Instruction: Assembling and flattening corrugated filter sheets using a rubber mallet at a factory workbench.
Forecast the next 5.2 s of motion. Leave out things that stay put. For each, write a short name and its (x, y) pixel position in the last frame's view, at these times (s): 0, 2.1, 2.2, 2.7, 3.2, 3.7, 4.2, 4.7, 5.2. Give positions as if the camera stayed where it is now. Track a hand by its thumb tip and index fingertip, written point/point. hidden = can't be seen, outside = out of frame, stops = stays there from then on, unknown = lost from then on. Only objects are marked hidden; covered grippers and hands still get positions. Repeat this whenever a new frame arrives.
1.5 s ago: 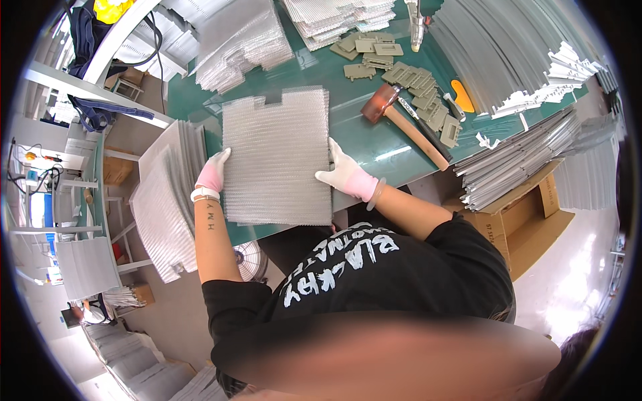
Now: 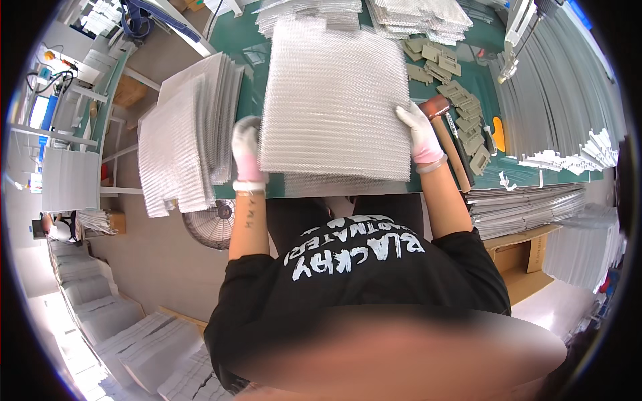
notched silver corrugated mesh filter sheets: (335, 105) (330, 120) (330, 119) (327, 123) (332, 123) (332, 128) (319, 110) (310, 112) (307, 111)
red-brown rubber mallet with wooden handle: (444, 137) (444, 137) (444, 137) (444, 137) (444, 137) (444, 137) (444, 137) (442, 134) (413, 116)
left hand: (251, 123)/(253, 116) (286, 133)/(270, 127) (287, 135)/(271, 128) (252, 132)/(268, 124) (283, 120)/(276, 117) (286, 124)/(264, 110) (298, 76)/(288, 52) (369, 98)/(373, 81) (366, 96)/(370, 78)
right hand: (395, 107)/(389, 94) (377, 123)/(396, 93) (376, 125)/(395, 94) (376, 127)/(386, 98) (378, 126)/(390, 99) (371, 126)/(391, 98) (406, 159)/(414, 124) (454, 166)/(459, 144) (432, 145)/(428, 121)

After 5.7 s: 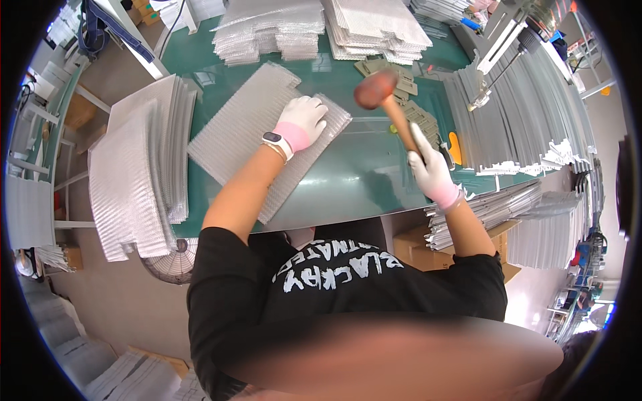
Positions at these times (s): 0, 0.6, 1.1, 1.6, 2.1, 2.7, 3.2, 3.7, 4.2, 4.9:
notched silver corrugated mesh filter sheets: (268, 136) (271, 127) (274, 122) (275, 122) (276, 122) (306, 145) (272, 146) (271, 143) (275, 134) (281, 128)
red-brown rubber mallet with wooden handle: (394, 115) (357, 151) (346, 158) (334, 188) (336, 194) (414, 153) (405, 136) (379, 160) (369, 156) (365, 177)
left hand: (319, 127)/(323, 111) (320, 119)/(324, 103) (310, 127)/(317, 113) (314, 126)/(314, 116) (317, 125)/(315, 115) (345, 175)/(352, 146) (323, 128)/(315, 109) (330, 136)/(328, 120) (337, 116)/(333, 103) (338, 108)/(332, 96)
right hand: (412, 154)/(412, 124) (381, 178)/(374, 152) (371, 190)/(364, 163) (349, 220)/(343, 194) (339, 234)/(334, 208) (405, 195)/(421, 167) (411, 180)/(418, 148) (399, 190)/(396, 166) (395, 185)/(391, 161) (385, 208)/(386, 186)

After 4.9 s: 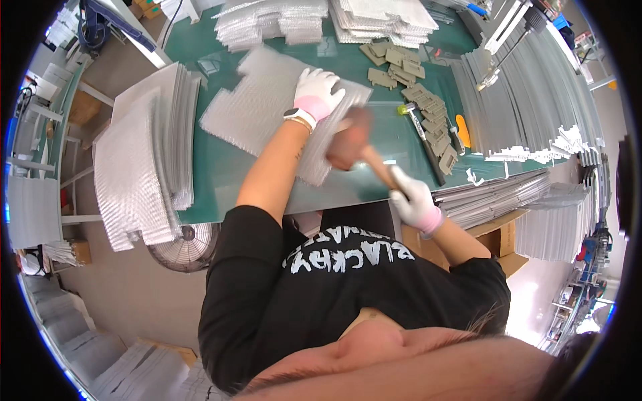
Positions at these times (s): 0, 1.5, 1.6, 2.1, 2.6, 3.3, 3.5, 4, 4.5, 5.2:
notched silver corrugated mesh filter sheets: (285, 112) (277, 126) (279, 124) (276, 124) (280, 122) (284, 111) (286, 108) (287, 104) (289, 103) (287, 130)
red-brown rubber mallet with wooden handle: (370, 158) (412, 126) (437, 114) (382, 128) (420, 105) (405, 117) (352, 165) (396, 130) (361, 178) (433, 123)
left hand: (342, 90)/(336, 79) (342, 104)/(341, 90) (343, 98)/(342, 84) (339, 98)/(340, 85) (324, 123)/(333, 101) (329, 107)/(324, 93) (322, 121)/(327, 98) (327, 105)/(323, 86) (329, 102)/(325, 81) (337, 117)/(336, 93)
right hand: (391, 190)/(392, 167) (422, 171)/(425, 141) (428, 156)/(441, 129) (405, 154)/(399, 129) (425, 148)/(430, 117) (411, 162)/(416, 130) (384, 189)/(374, 166) (411, 170)/(412, 137) (396, 192)/(391, 166) (439, 162)/(444, 137)

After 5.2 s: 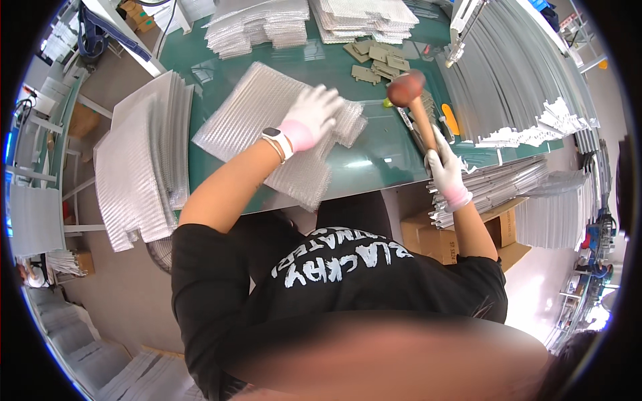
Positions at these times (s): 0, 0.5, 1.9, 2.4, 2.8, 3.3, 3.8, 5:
notched silver corrugated mesh filter sheets: (278, 130) (275, 128) (280, 119) (277, 120) (278, 118) (278, 119) (274, 126) (294, 181)
red-brown rubber mallet with wooden handle: (418, 114) (372, 134) (396, 120) (383, 146) (383, 169) (353, 191) (393, 131) (401, 147)
left hand: (326, 116)/(323, 93) (335, 128)/(338, 104) (330, 109)/(326, 98) (325, 123)/(327, 108) (327, 122)/(328, 106) (327, 120)/(327, 106) (327, 147)/(327, 120) (249, 234)/(251, 212)
right hand: (428, 152)/(431, 127) (404, 163)/(399, 136) (418, 154)/(418, 130) (406, 179)/(403, 153) (391, 198)/(395, 170) (385, 210)/(380, 184) (406, 162)/(410, 141) (354, 179)/(337, 170)

